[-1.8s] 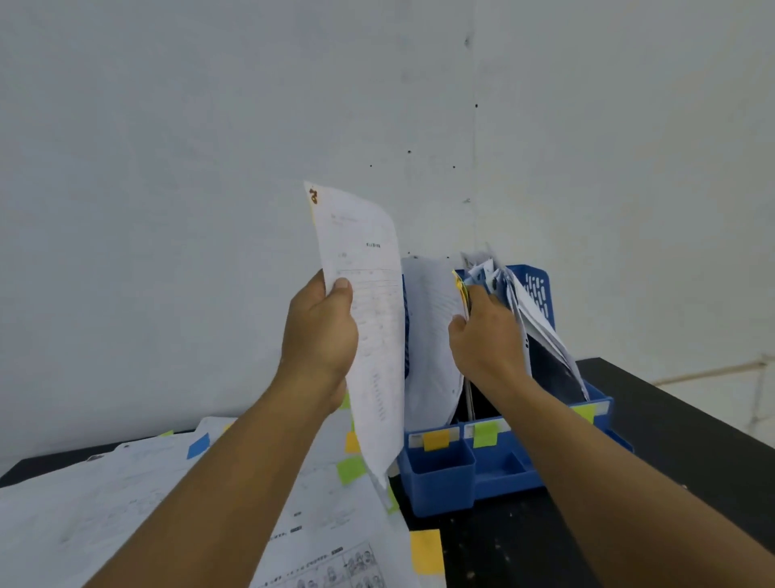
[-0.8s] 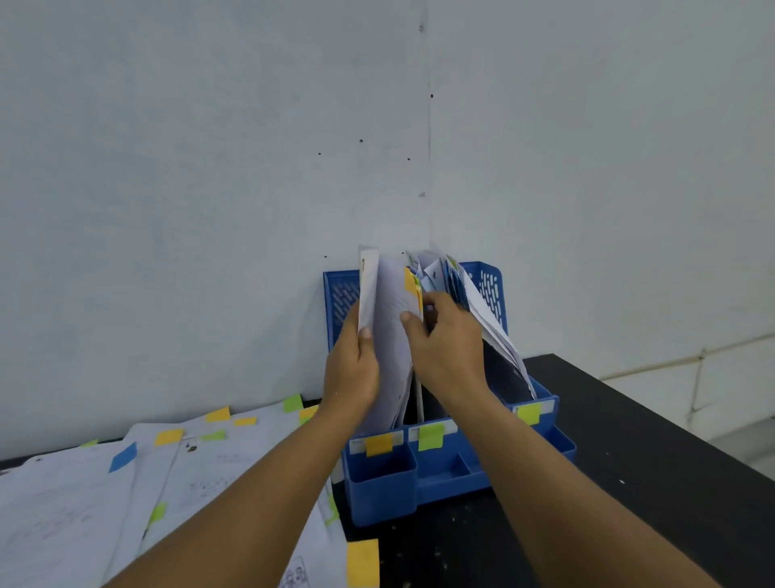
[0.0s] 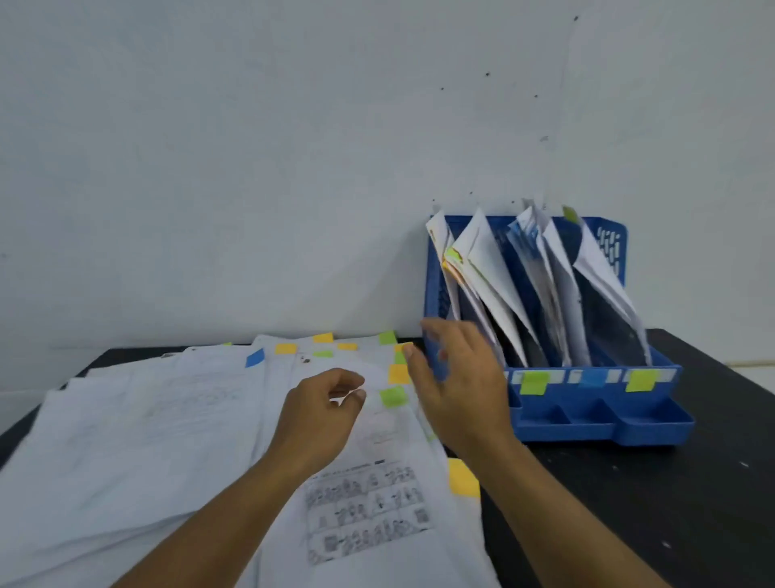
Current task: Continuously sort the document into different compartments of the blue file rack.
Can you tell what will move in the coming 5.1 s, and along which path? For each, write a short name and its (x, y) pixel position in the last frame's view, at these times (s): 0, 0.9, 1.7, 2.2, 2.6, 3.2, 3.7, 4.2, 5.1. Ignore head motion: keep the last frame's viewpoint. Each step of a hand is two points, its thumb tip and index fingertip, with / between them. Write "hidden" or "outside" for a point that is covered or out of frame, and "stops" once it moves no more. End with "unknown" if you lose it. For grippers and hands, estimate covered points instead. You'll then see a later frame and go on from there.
blue-tabbed sheet with green stamp and torn edge: (179, 424) (179, 424) (282, 459) (343, 439) (422, 402) (768, 89) (696, 85) (579, 178) (548, 273)
left hand: (362, 386)/(367, 379) (262, 476)/(236, 482) (352, 522)/(346, 529) (269, 377)/(238, 364) (334, 318)/(352, 325) (502, 218)/(485, 201) (545, 254)/(509, 214) (515, 250)/(497, 212) (503, 292)/(483, 247)
right hand: (409, 344)/(424, 319) (346, 456)/(351, 426) (336, 372)/(354, 402) (403, 367)/(389, 366) (502, 335)/(488, 345) outside (751, 82)/(737, 95) (601, 181)/(593, 208) (543, 304)/(593, 273)

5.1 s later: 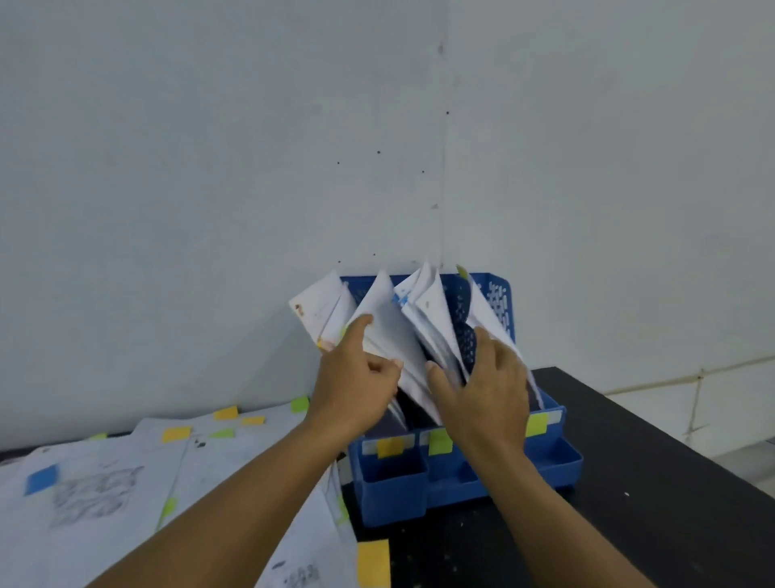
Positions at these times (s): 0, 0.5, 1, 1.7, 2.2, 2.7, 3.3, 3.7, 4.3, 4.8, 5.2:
blue-tabbed sheet with blue REJECTED stamp: (24, 533) (24, 533) (24, 533) outside (149, 569) (288, 494) (546, 218) (533, 185) (444, 253) (450, 332) (442, 331)
left hand: (394, 357)/(375, 314) (181, 547)/(179, 535) outside/(13, 585) outside (68, 543)/(37, 517) (196, 446)/(221, 440) (348, 306)/(353, 306) (459, 307)/(376, 277) (398, 297)/(391, 285) (403, 307)/(396, 301) (420, 329)/(395, 321)
right hand: (435, 365)/(476, 332) (228, 532)/(238, 503) outside/(197, 585) (205, 519)/(202, 546) (238, 506)/(221, 492) (377, 407)/(362, 418) (631, 199)/(618, 222) (591, 159)/(577, 190) (462, 235)/(476, 268) (459, 337)/(460, 362) (451, 349)/(455, 366)

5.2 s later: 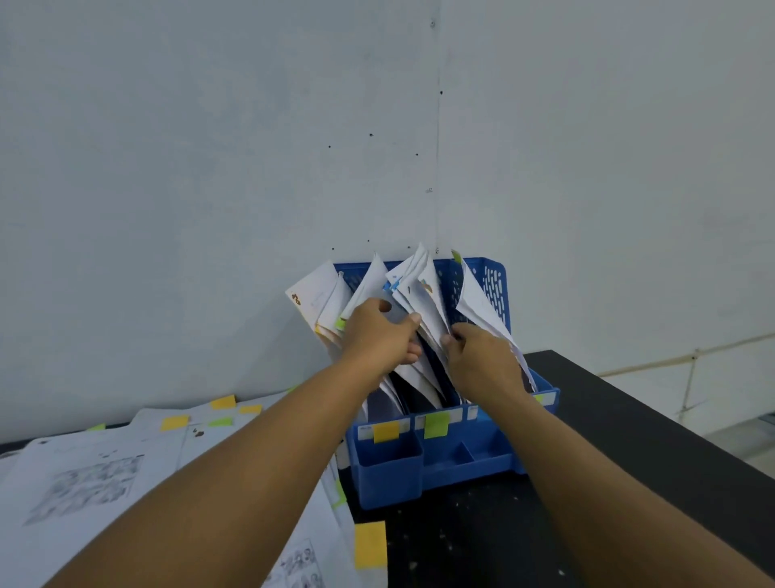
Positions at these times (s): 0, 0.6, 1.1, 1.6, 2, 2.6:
green-tabbed sheet with comic panels: (303, 558) (303, 558) (303, 558) outside (328, 519) (464, 229)
left hand: (415, 313)/(391, 306) (244, 541)/(246, 533) outside/(224, 580) outside/(230, 564) (230, 487)/(218, 436) (347, 312)/(333, 284)
right hand: (447, 333)/(451, 350) (308, 493)/(307, 500) (288, 557)/(336, 534) (331, 522)/(331, 514) (422, 421)/(414, 429) (558, 205)/(546, 223)

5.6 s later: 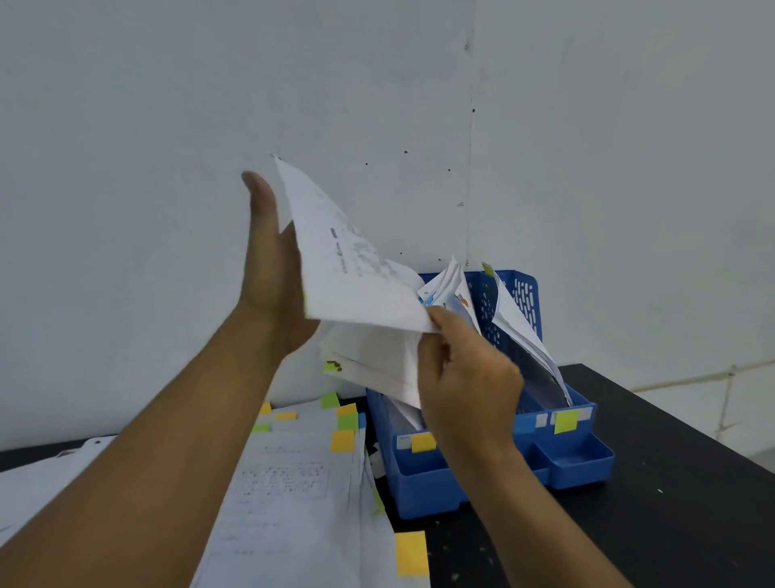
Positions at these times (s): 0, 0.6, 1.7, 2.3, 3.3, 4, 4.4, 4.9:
green-tabbed sheet with comic panels: (357, 267) (355, 357) (429, 309) (436, 336) (413, 326) (424, 336) stops
left hand: (248, 162)/(343, 199) (298, 317)/(297, 275) (375, 308)/(369, 303) (377, 312)/(381, 317) (374, 300)/(371, 276) (385, 318)/(367, 291) (257, 503)/(243, 482) (231, 540)/(193, 507)
right hand: (439, 326)/(429, 309) (464, 439)/(449, 401) (463, 344)/(462, 360) (471, 394)/(466, 408) (452, 396)/(446, 397) (465, 407)/(463, 396) (351, 485)/(350, 492) (324, 542)/(336, 511)

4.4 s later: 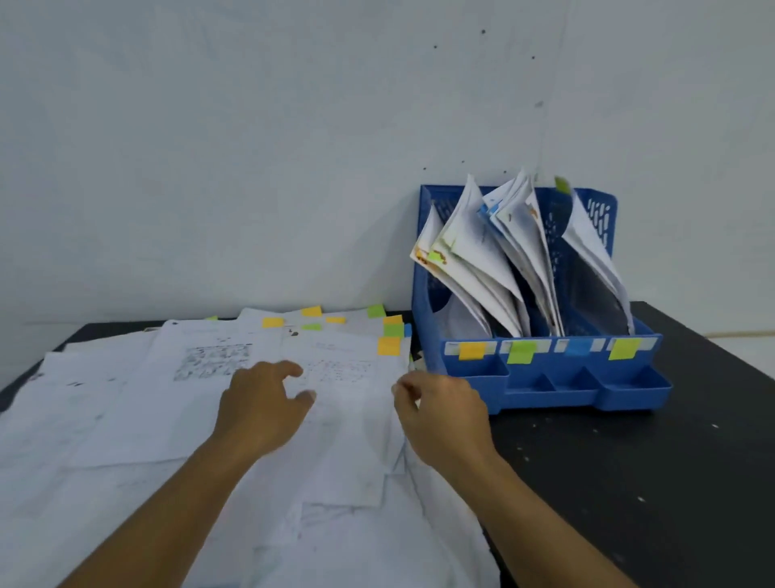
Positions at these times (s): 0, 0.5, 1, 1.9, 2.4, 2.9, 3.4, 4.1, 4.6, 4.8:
orange-tabbed sheet with small picture: (194, 382) (194, 382) (270, 393) (321, 330) (419, 194) (453, 208) (446, 244) (432, 241) stops
left hand: (314, 384)/(301, 367) (291, 410)/(258, 381) (326, 415)/(333, 419) (312, 288)/(328, 265) (392, 159)/(416, 143) (436, 167)/(439, 149) (445, 258)/(434, 245) (320, 376)/(320, 356) (302, 429)/(284, 399) (303, 428)/(284, 400)
right hand: (400, 378)/(398, 385) (373, 422)/(383, 401) (349, 361)/(351, 379) (417, 294)/(448, 255) (527, 207)/(529, 215) (516, 208)/(523, 208) (492, 214)/(504, 217) (419, 305)/(445, 268) (347, 426)/(394, 407) (345, 429)/(390, 418)

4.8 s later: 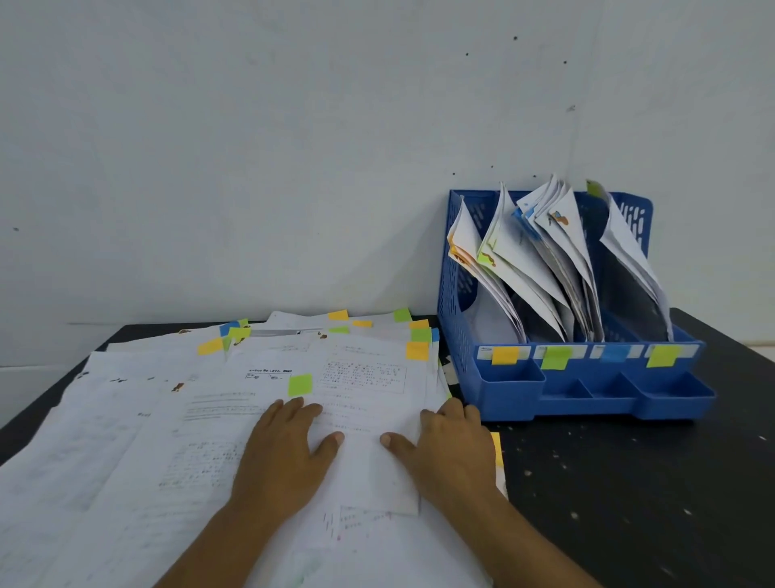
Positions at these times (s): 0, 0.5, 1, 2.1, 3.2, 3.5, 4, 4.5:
green-tabbed sheet with lines of text: (194, 469) (194, 469) (192, 484) (387, 313) (575, 97) (593, 184) (527, 217) (566, 236)
left hand: (340, 429)/(318, 401) (342, 427)/(321, 396) (305, 427)/(282, 414) (382, 341)/(368, 271) (532, 78)/outside (519, 148)/(552, 94) (498, 180)/(534, 136) (517, 207)/(533, 145)
right hand: (381, 431)/(423, 422) (392, 419)/(409, 397) (382, 428)/(418, 405) (446, 255)/(436, 247) (576, 240)/(578, 221) (579, 241)/(589, 246) (605, 236)/(605, 229) (600, 233)/(606, 212)

